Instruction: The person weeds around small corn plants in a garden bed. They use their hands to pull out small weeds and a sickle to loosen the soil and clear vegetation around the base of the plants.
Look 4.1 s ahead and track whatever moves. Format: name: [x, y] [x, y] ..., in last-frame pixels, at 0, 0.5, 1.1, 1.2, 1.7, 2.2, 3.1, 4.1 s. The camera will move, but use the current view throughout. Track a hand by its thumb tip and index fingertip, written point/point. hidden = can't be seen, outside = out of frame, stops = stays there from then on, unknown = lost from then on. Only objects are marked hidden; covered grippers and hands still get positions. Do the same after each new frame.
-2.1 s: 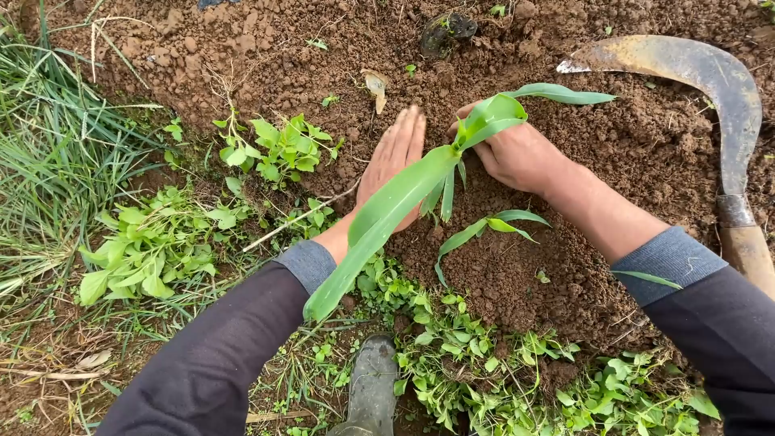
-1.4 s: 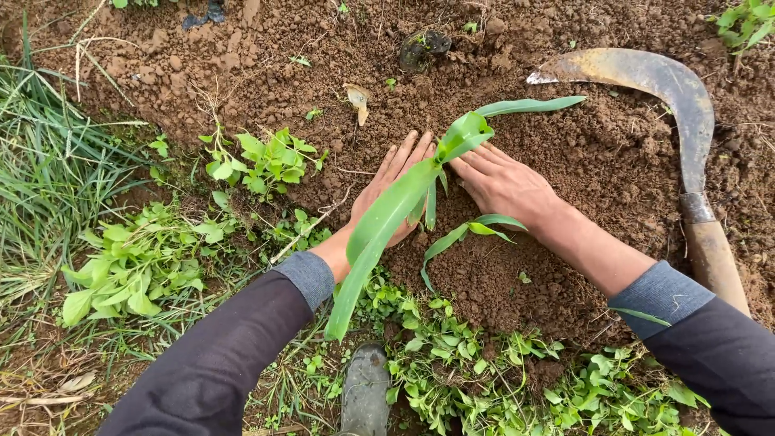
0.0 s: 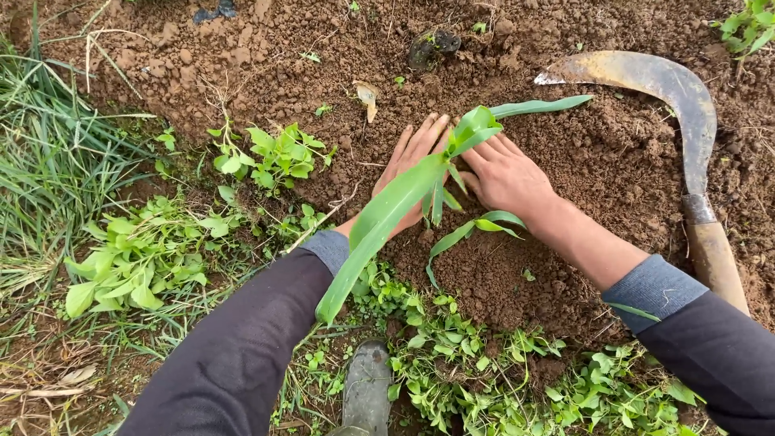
left hand: [451, 166]/[456, 128] [435, 174]/[444, 135] [432, 180]/[430, 140] [430, 181]/[428, 141] [440, 192]/[430, 148] [444, 201]/[434, 150] [442, 204]/[437, 158] [437, 183]/[413, 147]
right hand: [457, 179]/[458, 148] [452, 174]/[449, 138] [452, 196]/[462, 144] [455, 190]/[474, 140] [456, 190]/[473, 140] [457, 197]/[472, 146] [457, 197]/[447, 156] [463, 181]/[454, 157]

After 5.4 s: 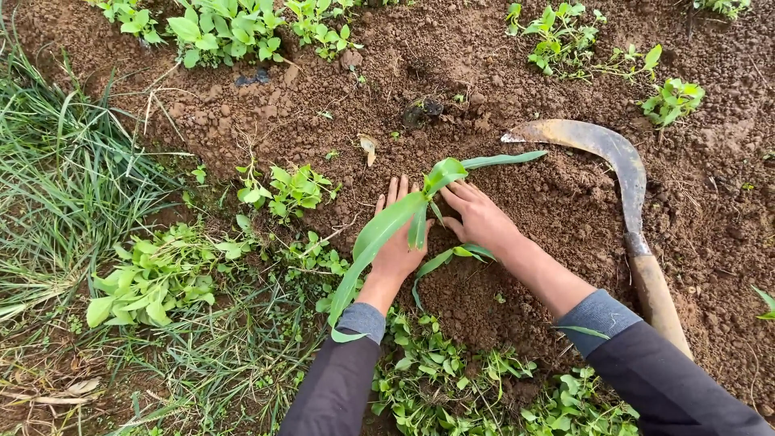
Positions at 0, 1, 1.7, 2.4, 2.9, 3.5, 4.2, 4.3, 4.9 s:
left hand: [430, 219]/[415, 183] [430, 219]/[419, 184] [430, 218]/[420, 183] [429, 220]/[419, 185] [433, 270]/[439, 243] [437, 268]/[451, 243] stops
right hand: [444, 224]/[439, 187] [446, 226]/[450, 190] [451, 235]/[441, 207] [469, 226]/[461, 203] [485, 251]/[465, 237] [471, 258]/[464, 246] [464, 248]/[465, 242] [463, 245]/[464, 241] [460, 265]/[461, 243]

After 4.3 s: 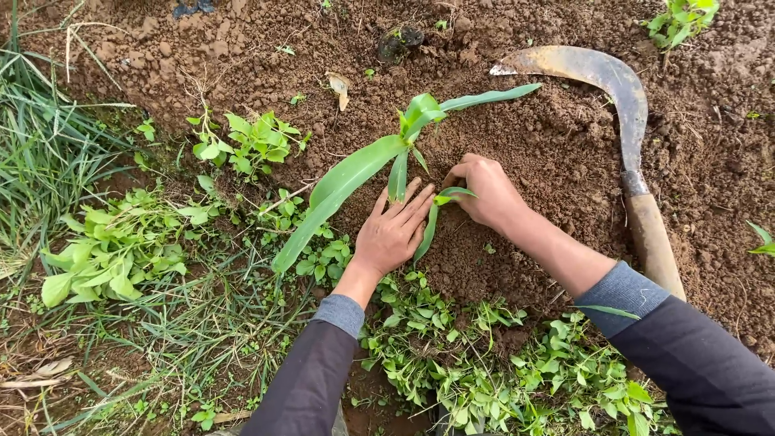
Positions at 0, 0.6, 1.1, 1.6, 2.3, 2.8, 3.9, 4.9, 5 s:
small leafy weed clump: [260, 142] [260, 142] [260, 142] [246, 133] hidden hidden hidden [289, 203] [289, 203]
left hand: [421, 222]/[437, 195] [417, 224]/[437, 193] [406, 207]/[395, 173] [276, 141]/[254, 119] [340, 165]/[326, 143] [348, 166]/[342, 154] [369, 73]/[369, 76] [390, 202]/[387, 183] [390, 200]/[390, 191]
right hand: [448, 196]/[449, 192] [445, 218]/[446, 193] [452, 189]/[433, 155] [442, 191]/[429, 156] stops

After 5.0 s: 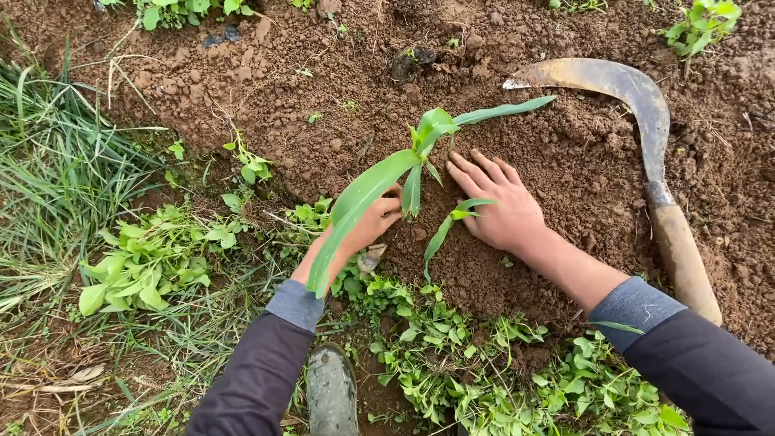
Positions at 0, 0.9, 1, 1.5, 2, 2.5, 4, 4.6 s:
left hand: [406, 213]/[407, 204] [400, 173]/[409, 137] [405, 174]/[415, 134] [405, 119]/[390, 90] [399, 130]/[407, 101] [393, 146]/[397, 135] [415, 174]/[413, 135] [422, 174]/[421, 138]
right hand: [461, 209]/[447, 165] [447, 180]/[436, 157] [451, 174]/[443, 146] [424, 122]/[410, 94] [413, 131]/[405, 104] [449, 128]/[441, 116] [463, 178]/[422, 156] [440, 183]/[437, 153]

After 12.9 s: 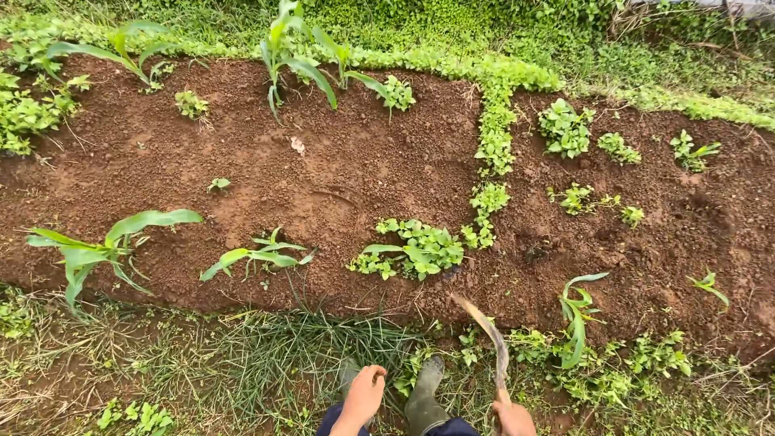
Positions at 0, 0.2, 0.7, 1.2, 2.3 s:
sickle with wooden handle: [500, 351] [501, 293] [450, 231] [431, 248] [431, 248]
left hand: [380, 376]/[388, 375] [384, 376]/[391, 376] [389, 327]/[395, 325] [381, 308]/[387, 307] [359, 278]/[363, 272]
right hand: [490, 397]/[490, 405] [499, 347]/[502, 355] [460, 262]/[469, 265] [405, 289]/[401, 290] [386, 282]/[383, 282]

